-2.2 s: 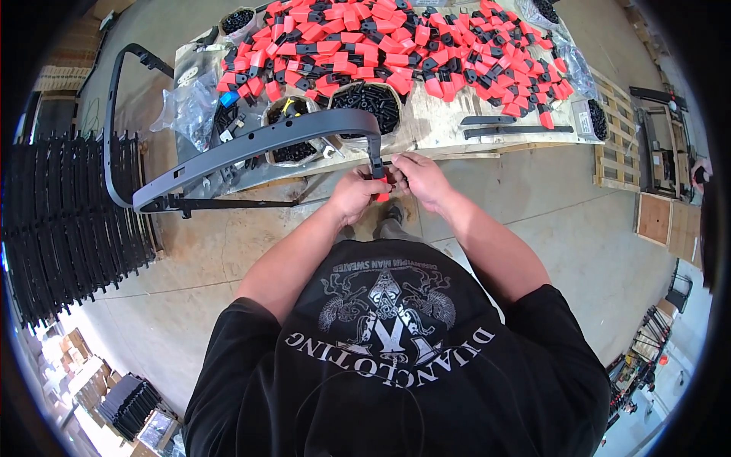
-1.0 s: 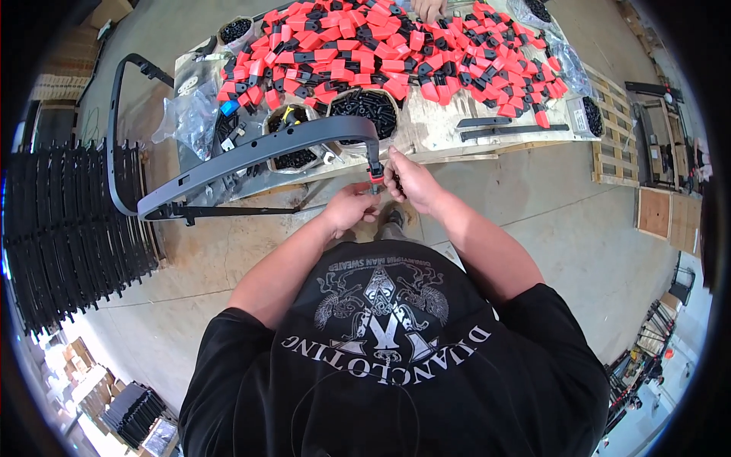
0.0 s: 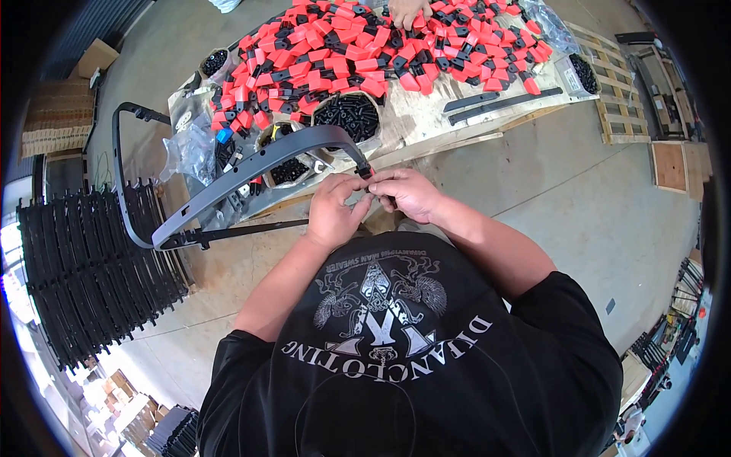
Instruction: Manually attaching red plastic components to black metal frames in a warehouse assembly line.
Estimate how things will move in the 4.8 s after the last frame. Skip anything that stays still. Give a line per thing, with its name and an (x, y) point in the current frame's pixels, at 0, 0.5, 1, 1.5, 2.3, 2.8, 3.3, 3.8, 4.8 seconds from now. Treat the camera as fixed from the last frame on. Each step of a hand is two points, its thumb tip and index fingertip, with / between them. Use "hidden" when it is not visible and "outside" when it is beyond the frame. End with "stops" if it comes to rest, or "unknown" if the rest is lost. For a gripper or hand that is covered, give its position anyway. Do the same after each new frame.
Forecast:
red and black plastic latch: hidden hidden hidden hidden hidden (253, 187) (258, 235) (234, 266) (227, 259)
handful of black bolts and nuts: (391, 202) hidden hidden hidden hidden (434, 212) (311, 228) (222, 271) hidden
left hand: (367, 198)/(364, 186) (350, 172)/(356, 184) (352, 167)/(357, 176) (354, 172)/(358, 179) (354, 174)/(356, 180) (252, 189)/(241, 192) (255, 239)/(248, 235) (227, 277)/(226, 267) (213, 272)/(211, 262)
right hand: (374, 183)/(367, 187) (374, 176)/(377, 175) (370, 174)/(377, 171) (371, 173)/(376, 170) (367, 173)/(375, 164) (430, 195)/(421, 198) (298, 239)/(311, 230) (228, 258)/(221, 267) (220, 253)/(217, 259)

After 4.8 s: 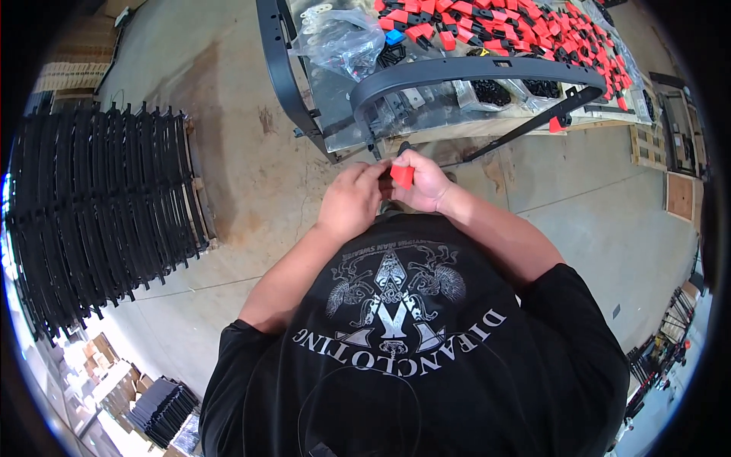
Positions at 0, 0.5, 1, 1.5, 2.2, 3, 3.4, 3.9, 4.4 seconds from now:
red and black plastic latch: (402, 171) (378, 173) (380, 167) (379, 163) (378, 168) (375, 167) stops
left hand: (374, 186)/(376, 170) (346, 153)/(349, 151) (351, 153)/(355, 150) (354, 149)/(357, 145) (362, 168)/(356, 152) (358, 145)/(359, 157) (345, 143)/(350, 155) (348, 143)/(357, 158) (349, 141)/(358, 153)
right hand: (395, 161)/(379, 170) (366, 175)/(372, 172) (367, 173)/(369, 166) (373, 173)/(372, 165) (382, 172)/(383, 173) (379, 169)/(380, 172) stops

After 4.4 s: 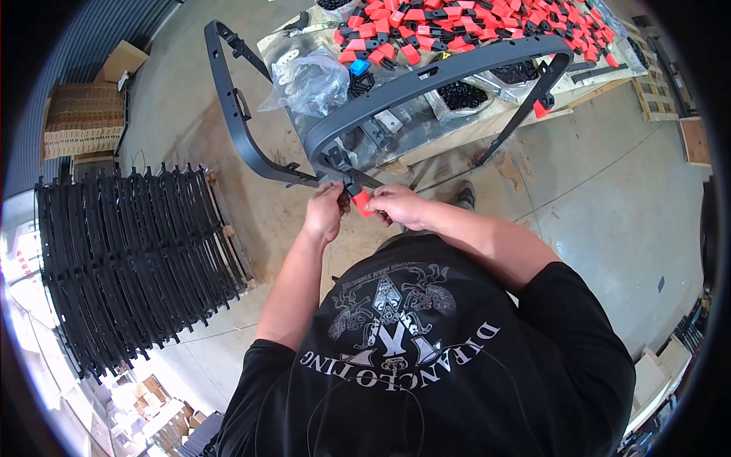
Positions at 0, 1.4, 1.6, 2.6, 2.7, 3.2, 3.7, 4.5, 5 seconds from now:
red and black plastic latch: (361, 200) (361, 200) (361, 200) (363, 198) (362, 198) (361, 199) (364, 200) (364, 198) (361, 185)
left hand: (337, 178)/(347, 187) (332, 177)/(345, 189) (339, 179)/(348, 193) (337, 175)/(342, 185) (338, 178)/(341, 186) (337, 179)/(342, 192) (342, 178)/(345, 191) (345, 191)/(343, 187) (374, 210)/(368, 196)
right hand: (366, 205)/(371, 208) (367, 209)/(375, 212) (367, 210)/(374, 214) (368, 207)/(372, 211) (367, 207)/(373, 210) (367, 207)/(373, 209) (369, 205)/(375, 208) (371, 205)/(373, 207) (388, 166)/(369, 184)

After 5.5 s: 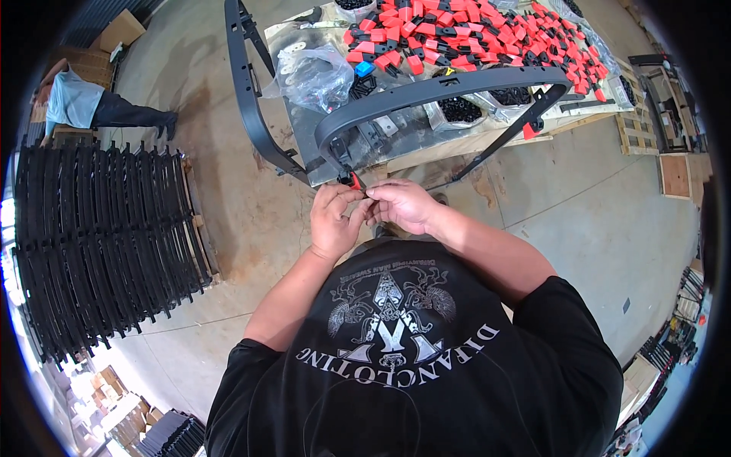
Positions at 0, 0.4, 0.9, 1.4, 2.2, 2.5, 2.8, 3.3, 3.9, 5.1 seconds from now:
yellow and black T-handle hex key: (449, 72) (449, 72) (449, 72) (449, 72) (449, 72) (449, 72) (449, 72) (406, 150) (310, 197) (332, 180)
silver ratchet wrench: hidden hidden hidden hidden hidden hidden hidden (444, 157) (454, 176) (403, 193)
handful of black bolts and nuts: (373, 213) (380, 199) hidden hidden hidden hidden hidden hidden hidden hidden
left hand: (365, 203)/(360, 197) (349, 193)/(342, 192) (343, 180)/(336, 190) (343, 182)/(337, 190) (342, 182)/(335, 190) (340, 181)/(335, 186) (338, 186)/(333, 191) (413, 161)/(401, 141) (306, 193)/(307, 192) (325, 180)/(318, 176)
right hand: (373, 190)/(365, 194) (364, 184)/(361, 181) (355, 176)/(358, 179) (355, 153)/(360, 176) (351, 165)/(350, 174) (408, 118)/(415, 118) (473, 97)/(474, 94) (451, 168)/(449, 171) (451, 192)/(453, 194) (396, 205)/(401, 203)

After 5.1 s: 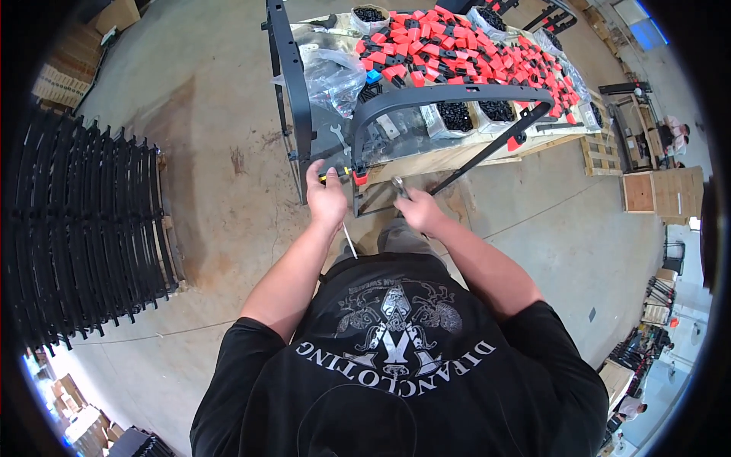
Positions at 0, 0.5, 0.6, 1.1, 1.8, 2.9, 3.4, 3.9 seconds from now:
silver ratchet wrench: (403, 191) (368, 182) (374, 183) (374, 206) hidden (373, 211) (377, 201) (365, 178)
right hand: (397, 201)/(400, 201) (374, 193)/(376, 182) (374, 193)/(376, 182) (364, 188)/(366, 192) (368, 187)/(371, 187) (361, 203)/(363, 206) (363, 186)/(363, 195) (365, 202)/(368, 202)

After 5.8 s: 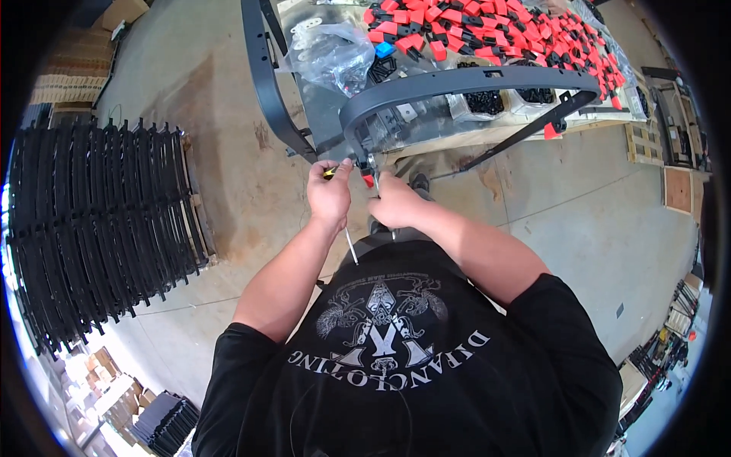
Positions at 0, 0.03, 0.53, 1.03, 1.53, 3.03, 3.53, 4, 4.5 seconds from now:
yellow and black T-handle hex key: (333, 173) (335, 173) (333, 179) (331, 177) (317, 181) (557, 124) (548, 125) (554, 125) (559, 124)
silver ratchet wrench: (378, 189) (380, 183) (381, 189) (381, 185) (495, 207) (539, 166) (556, 155) (553, 163) (555, 140)
left hand: (345, 163)/(339, 167) (346, 162)/(339, 167) (361, 202)/(348, 195) (362, 191)/(354, 193) (345, 176)/(337, 184) (550, 140)/(539, 133) (563, 137)/(558, 139) (560, 146)/(554, 141) (564, 128)/(563, 139)
right hand: (369, 208)/(382, 196) (373, 204)/(384, 191) (373, 213)/(382, 201) (378, 204)/(382, 198) (483, 217)/(484, 215) (567, 122)/(558, 121) (557, 119)/(549, 123) (563, 122)/(554, 127) (564, 121)/(554, 120)

